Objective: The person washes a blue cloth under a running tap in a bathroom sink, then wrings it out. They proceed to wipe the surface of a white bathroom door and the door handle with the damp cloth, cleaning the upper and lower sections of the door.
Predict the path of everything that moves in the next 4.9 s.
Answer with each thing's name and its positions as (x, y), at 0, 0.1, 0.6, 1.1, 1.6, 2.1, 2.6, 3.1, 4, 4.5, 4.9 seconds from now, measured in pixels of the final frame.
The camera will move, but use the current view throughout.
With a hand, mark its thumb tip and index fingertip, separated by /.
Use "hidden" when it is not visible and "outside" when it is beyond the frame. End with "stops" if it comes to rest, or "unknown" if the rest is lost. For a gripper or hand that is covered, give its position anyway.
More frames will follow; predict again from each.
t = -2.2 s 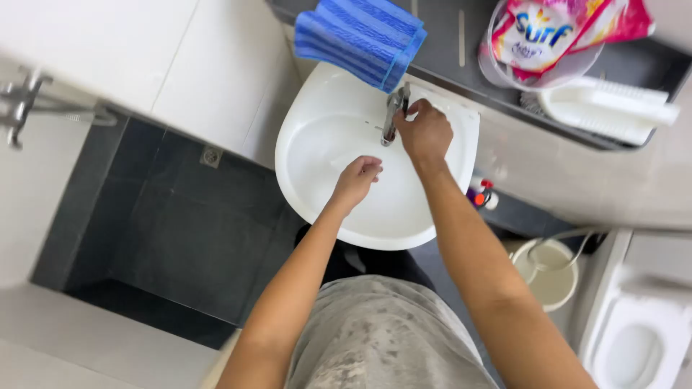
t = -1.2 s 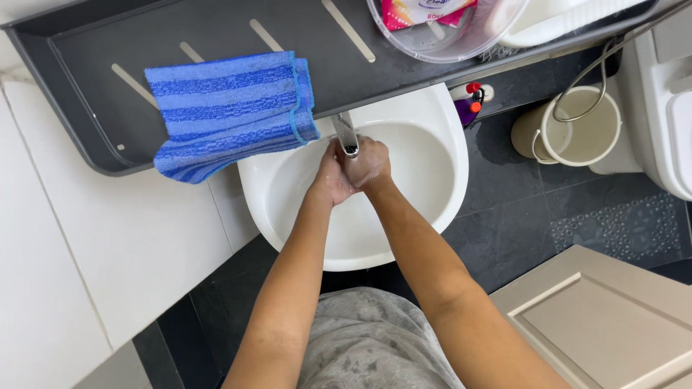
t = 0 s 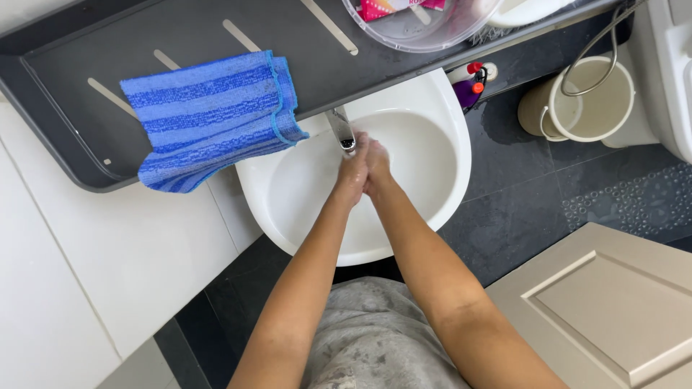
left hand: (363, 135)/(366, 135) (371, 133)/(377, 141) (355, 127)/(365, 125) (360, 136)/(359, 133) (360, 143)/(353, 134) (343, 145)/(344, 141) (352, 137)/(368, 134) (348, 135)/(354, 128) (360, 126)/(381, 123) (326, 136)/(355, 136) (325, 133)/(334, 134)
right hand: (364, 135)/(350, 139) (358, 144)/(351, 147) (345, 149)/(333, 152) (362, 133)/(344, 141) (352, 133)/(342, 146) (346, 142)/(337, 142) (356, 139)/(353, 143) (355, 141)/(354, 146) (367, 130)/(368, 140) (341, 145)/(349, 150) (330, 148)/(328, 148)

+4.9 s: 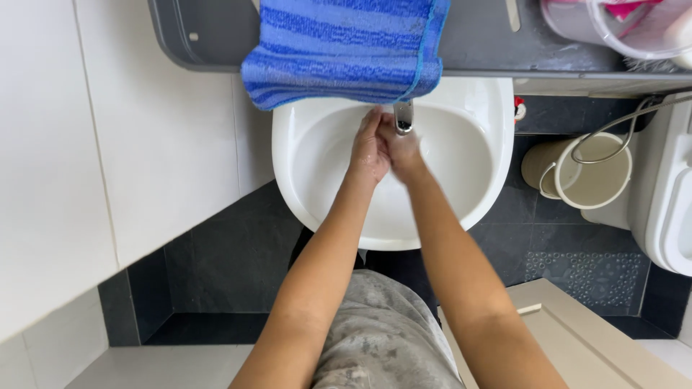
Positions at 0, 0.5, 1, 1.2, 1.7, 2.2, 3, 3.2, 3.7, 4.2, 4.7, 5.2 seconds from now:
blue striped cloth: (346, 50) (346, 50) (346, 50) (346, 50) (346, 50) (346, 50) (392, 180) (401, 150) (408, 155) (416, 154) (388, 168) (416, 159)
chrome tap lever: hidden hidden hidden hidden hidden (442, 153) (442, 153) (444, 127) (412, 99) (415, 82) stops
left hand: (374, 109)/(381, 113) (419, 123)/(419, 126) (382, 120)/(390, 127) (372, 122)/(392, 118) (401, 122)/(410, 124) (402, 127)/(406, 130) (364, 143)/(364, 131) (372, 109)/(383, 110) (375, 118)/(388, 108) (394, 113)/(382, 105) (373, 148)/(369, 134) (383, 117)/(398, 120)
right hand: (377, 125)/(372, 124) (412, 133)/(405, 131) (402, 121)/(393, 123) (382, 113)/(376, 117) (408, 152)/(404, 152) (389, 142)/(396, 121) (426, 137)/(418, 134) (425, 83)/(428, 62) (393, 88)/(415, 98) (411, 129)/(405, 139) (357, 122)/(365, 127) (447, 117)/(433, 107)

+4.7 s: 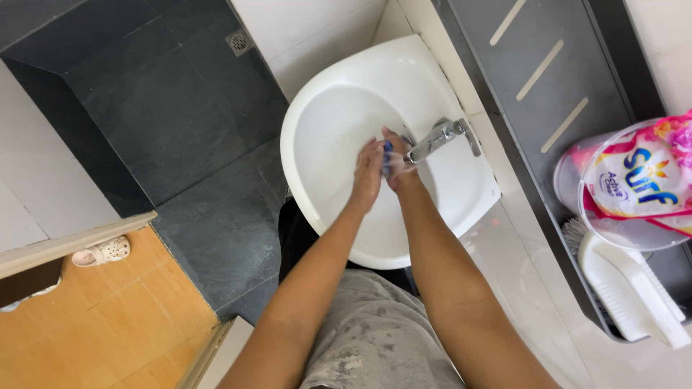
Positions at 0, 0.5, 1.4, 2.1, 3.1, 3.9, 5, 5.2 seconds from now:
blue striped cloth: (387, 158) (404, 173) (389, 180) (378, 193) (372, 206) (359, 208) outside outside
left hand: (379, 152)/(385, 144) (405, 145)/(408, 159) (385, 166)/(387, 154) (358, 194)/(367, 181) (350, 193)/(362, 189) (349, 204)/(349, 196) outside outside
right hand: (387, 130)/(386, 139) (438, 186)/(436, 174) (387, 159)/(368, 165) (368, 186)/(369, 197) (366, 190)/(355, 187) (370, 200)/(367, 192) outside outside

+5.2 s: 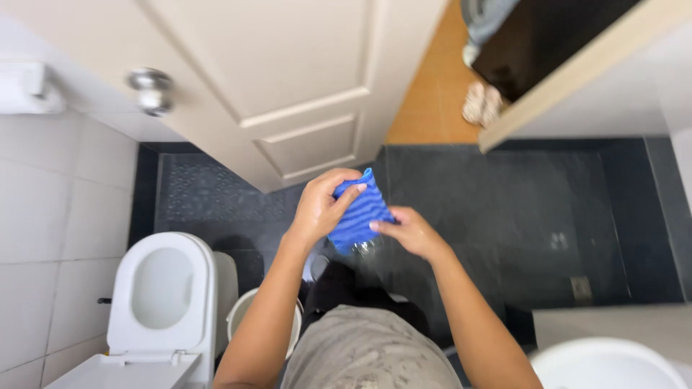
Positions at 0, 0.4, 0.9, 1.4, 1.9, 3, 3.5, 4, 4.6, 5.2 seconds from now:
blue striped cloth: (359, 212) (293, 198) (203, 133) (142, 26) outside hidden hidden hidden hidden (64, 15)
off-white panelled door with metal knob: (270, 65) (270, 65) (270, 65) (270, 65) outside outside outside outside outside outside
left hand: (360, 188)/(357, 177) (253, 186)/(297, 186) (158, 127)/(153, 128) (156, 7)/(154, 19) (131, 72)/(106, 60) (199, 88)/(193, 84) unknown
right hand: (373, 226)/(368, 223) (298, 172)/(289, 170) (241, 127)/(235, 97) (186, 71)/(177, 43) outside unknown

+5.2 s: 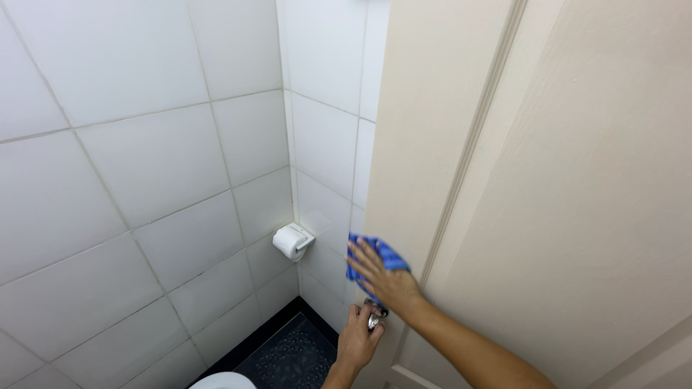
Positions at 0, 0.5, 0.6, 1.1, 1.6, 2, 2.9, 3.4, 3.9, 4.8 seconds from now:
blue striped cloth: (375, 263) (405, 281) (410, 249) (450, 101) outside outside outside outside outside (379, 307)
off-white panelled door with metal knob: (535, 194) (551, 201) (548, 199) (560, 184) (565, 158) (572, 153) hidden hidden (563, 144) (495, 257)
left hand: (381, 326)/(375, 312) (382, 325)/(367, 300) (381, 327)/(368, 305) stops
right hand: (361, 284)/(345, 256) (379, 282)/(388, 259) (378, 249)/(398, 225) (405, 103)/(451, 55) outside outside unknown

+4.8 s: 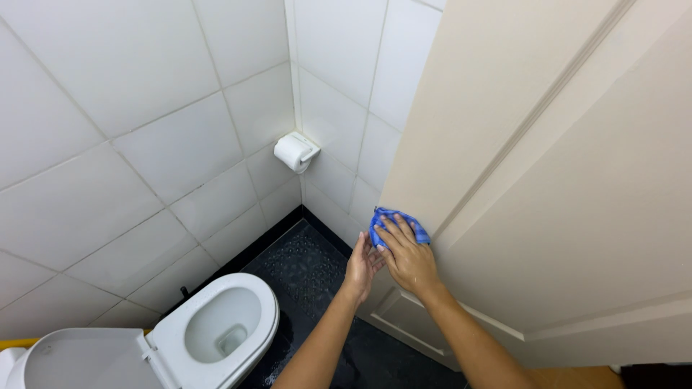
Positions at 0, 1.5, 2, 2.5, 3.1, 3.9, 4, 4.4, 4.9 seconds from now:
blue striped cloth: (398, 229) (398, 248) (407, 198) (463, 224) (447, 240) (439, 293) (433, 274) (375, 252) (384, 280)
off-white panelled door with metal knob: (546, 184) (522, 207) (515, 203) (552, 203) (552, 206) (536, 229) (539, 231) (501, 234) (478, 263)
left hand: (361, 234)/(375, 229) (375, 246)/(376, 234) (361, 241)/(373, 232) (401, 243)/(395, 232) (399, 243)/(392, 233) (400, 243)/(392, 234) (398, 242)/(391, 232) (325, 296)/(328, 287) (315, 348)/(318, 342)
right hand: (381, 246)/(378, 225) (407, 237)/(391, 239) (384, 209)/(373, 185) (434, 231)/(465, 207) (425, 245)/(431, 226) (446, 308)/(427, 287) (439, 290)/(420, 269) (387, 271)/(372, 253) (398, 300)/(384, 287)

